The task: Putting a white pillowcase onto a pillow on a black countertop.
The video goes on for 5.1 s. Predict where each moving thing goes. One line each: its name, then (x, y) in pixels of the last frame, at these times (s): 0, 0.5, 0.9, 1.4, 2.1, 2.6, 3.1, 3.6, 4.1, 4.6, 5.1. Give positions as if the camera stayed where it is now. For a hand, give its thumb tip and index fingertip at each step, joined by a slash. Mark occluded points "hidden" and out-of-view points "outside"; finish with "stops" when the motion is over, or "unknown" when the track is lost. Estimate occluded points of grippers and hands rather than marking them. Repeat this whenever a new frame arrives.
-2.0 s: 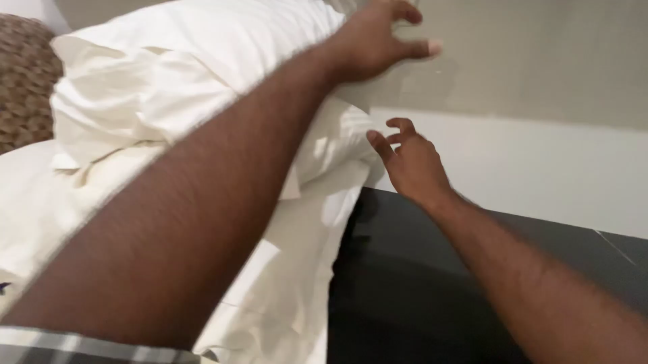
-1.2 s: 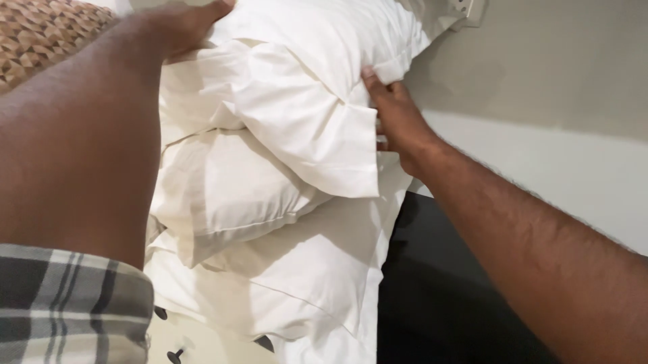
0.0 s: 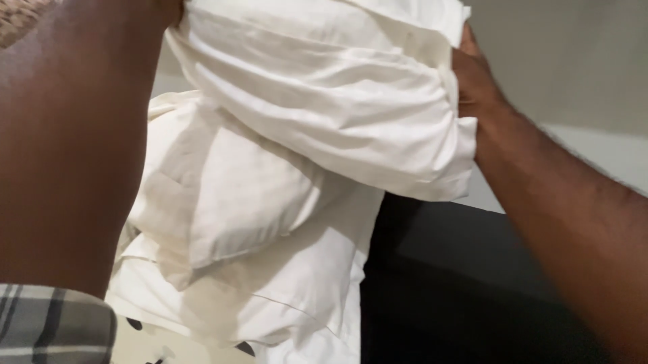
white pillowcase: (329, 66) (504, 99) (462, 177) (471, 221) (478, 220) (482, 231) (474, 219) (467, 218) (468, 217) (472, 218) (478, 213)
cream striped pillow: (329, 45) (498, 94) (464, 187) (473, 231) (481, 236) (487, 260) stops
left hand: (284, 11)/(269, 23) (434, 26)/(400, 12) (424, 193)/(393, 180) (424, 225)/(377, 223) (420, 229)/(394, 202) (437, 280)/(441, 265) (421, 231)/(419, 233) (389, 250)/(389, 235) (383, 236)/(384, 226) (395, 249)/(396, 234) (387, 334)/(412, 294)
right hand: (439, 44)/(480, 21) (595, 114)/outside (546, 215)/(552, 188) (558, 261)/(552, 257) (573, 248)/(587, 226) (514, 313)/(512, 277) (523, 251)/(516, 249) (535, 272)/(536, 260) (566, 265)/(564, 269) (581, 279)/(593, 274) outside/(528, 318)

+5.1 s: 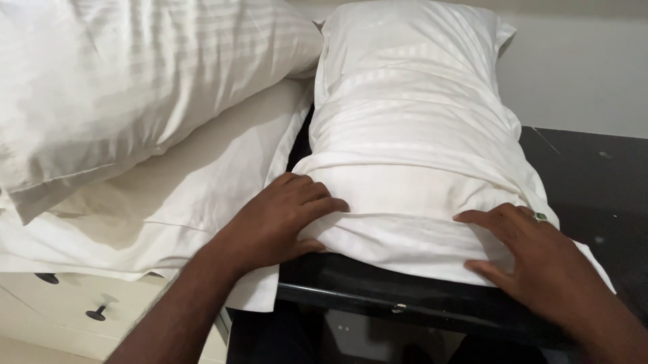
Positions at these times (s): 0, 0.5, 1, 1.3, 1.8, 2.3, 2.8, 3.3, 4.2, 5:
white pillowcase: (415, 116) (416, 119) (416, 118) (411, 113) (413, 105) (414, 102) (411, 97) (418, 94) (417, 96) (422, 99)
cream striped pillow: (410, 167) (410, 167) (419, 177) (414, 172) (411, 164) (414, 165) (411, 163) (421, 160) (418, 161) (428, 170)
left hand: (322, 253)/(345, 210) (315, 249)/(328, 239) (318, 233)/(308, 241) (319, 226)/(307, 214) (321, 199)/(308, 164) (329, 201)/(304, 154) (343, 199)/(302, 148) (344, 205)/(315, 140) (341, 189)/(319, 143) (305, 164)/(323, 158)
right hand: (465, 272)/(462, 218) (484, 274)/(473, 252) (492, 261)/(502, 265) (473, 249)/(503, 225) (450, 251)/(508, 182) (467, 254)/(513, 191) (480, 244)/(500, 193) (495, 246)/(522, 185) (491, 244)/(518, 178) (566, 247)/(601, 244)

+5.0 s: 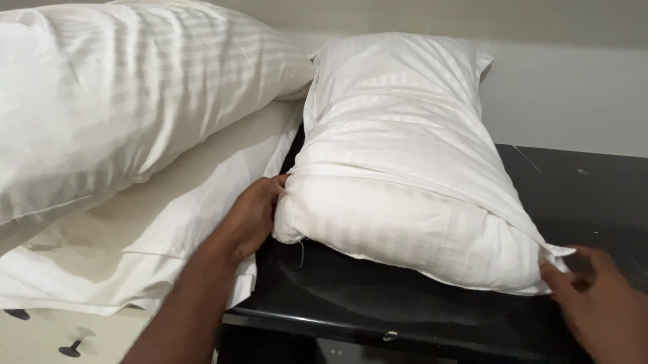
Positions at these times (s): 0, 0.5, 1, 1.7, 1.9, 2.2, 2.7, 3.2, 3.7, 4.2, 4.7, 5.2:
white pillowcase: (400, 121) (400, 123) (399, 126) (399, 117) (395, 117) (399, 114) (401, 125) (411, 66) (387, 75) (381, 71) (381, 66) (383, 76)
cream striped pillow: (403, 192) (408, 196) (404, 202) (407, 202) (404, 200) (406, 199) (406, 211) (404, 164) (391, 167) (385, 164) (385, 162) (395, 174)
left hand: (286, 187)/(305, 179) (315, 183)/(308, 186) (357, 194)/(358, 170) (353, 163)/(359, 149) (319, 190)/(328, 164) (321, 167)/(324, 147) (330, 137)/(311, 130) (334, 113)/(324, 96) (314, 135)/(298, 132) (361, 160)/(356, 134) (344, 146)/(356, 133) (366, 133)/(363, 136)
right hand: (548, 265)/(583, 261) (517, 213)/(514, 200) (496, 225)/(510, 196) (459, 166)/(460, 163) (481, 179)/(482, 178) (505, 169)/(501, 163) (479, 173)/(491, 161) (481, 118)/(500, 101) (485, 135)/(494, 127) (415, 169)/(420, 146) (423, 148)/(417, 137) (441, 140)/(439, 154)

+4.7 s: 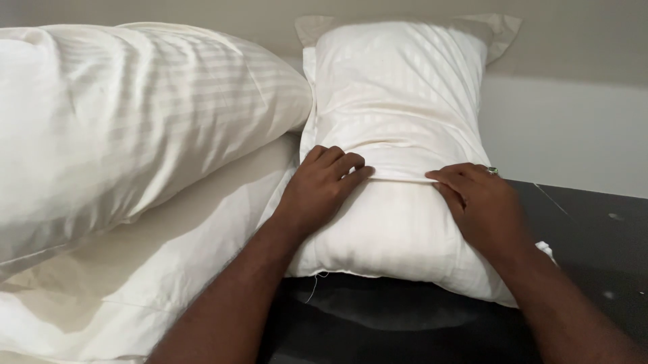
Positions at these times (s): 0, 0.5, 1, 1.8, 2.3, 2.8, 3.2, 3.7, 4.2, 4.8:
white pillowcase: (397, 106) (398, 115) (401, 115) (404, 116) (413, 121) (412, 122) (415, 120) (412, 120) (401, 126) (408, 110)
cream striped pillow: (397, 202) (406, 214) (406, 213) (400, 217) (429, 215) (425, 217) (427, 218) (426, 215) (413, 228) (425, 216)
left hand: (355, 184)/(368, 172) (379, 172)/(375, 173) (354, 202)/(348, 182) (343, 198)/(347, 187) (370, 193)/(374, 184) (326, 227)/(331, 209) (340, 205)/(344, 203) (336, 187)/(346, 188) (358, 202)/(354, 173) (403, 175)/(392, 172)
right hand: (436, 190)/(430, 178) (454, 182)/(450, 195) (460, 188)/(475, 189) (429, 198)/(437, 188) (364, 260)/(358, 216) (365, 253)/(363, 209) (371, 247)/(369, 200) (389, 229)/(385, 200) (457, 203)/(456, 192) (479, 181)/(478, 174)

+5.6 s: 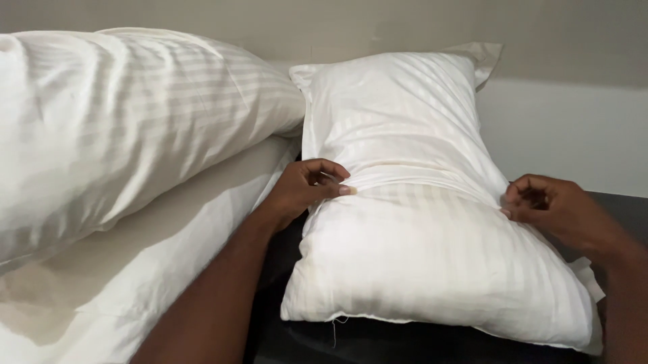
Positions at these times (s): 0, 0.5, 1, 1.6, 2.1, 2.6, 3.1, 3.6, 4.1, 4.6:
white pillowcase: (395, 123) (399, 125) (400, 125) (394, 124) (395, 127) (395, 121) (395, 137) (395, 136) (402, 133) (402, 136)
cream striped pillow: (420, 227) (419, 230) (422, 227) (416, 230) (416, 231) (417, 231) (414, 244) (415, 239) (420, 238) (425, 240)
left hand: (348, 193)/(345, 182) (341, 201)/(337, 190) (340, 182)/(339, 194) (353, 193)/(345, 177) (349, 203)/(359, 187) (351, 183)/(350, 175) (354, 179)/(349, 195) (322, 198)/(326, 191) (316, 222)/(322, 210) (325, 233)/(327, 238)
right hand: (505, 209)/(507, 205) (526, 224)/(535, 227) (528, 213)/(523, 217) (503, 190)/(505, 186) (491, 201)/(492, 192) (498, 187)/(492, 195) (478, 193)/(485, 214) (513, 202)/(512, 208) (525, 236)/(532, 240) (525, 235)/(550, 247)

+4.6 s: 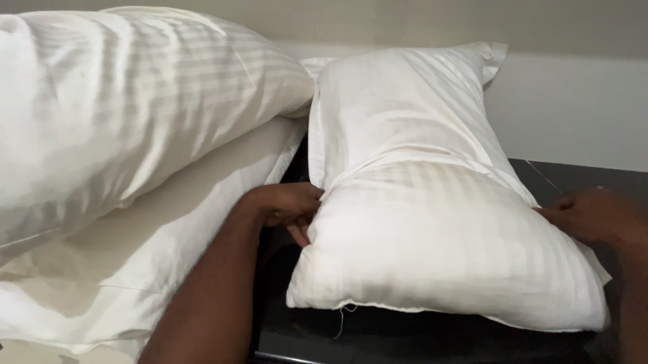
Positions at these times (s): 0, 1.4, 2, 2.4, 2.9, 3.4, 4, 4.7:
white pillowcase: (407, 111) (390, 108) (390, 106) (391, 105) (389, 103) (388, 105) (392, 122) (385, 121)
cream striped pillow: (430, 217) (411, 215) (408, 212) (408, 213) (403, 217) (401, 219) (406, 234) (405, 239)
left hand: (328, 212)/(331, 217) (313, 203)/(318, 187) (316, 185)/(320, 191) (294, 171)/(298, 166) (332, 164)/(330, 151) (328, 161)/(327, 155) (338, 160)/(342, 158) (350, 165)/(352, 160)
right hand: (532, 211)/(558, 223) (513, 228)/(514, 219) (507, 209)/(503, 208) (506, 205)/(510, 202) (489, 187)/(491, 171) (478, 184)/(486, 172) (503, 166)/(505, 161) (472, 177)/(472, 165)

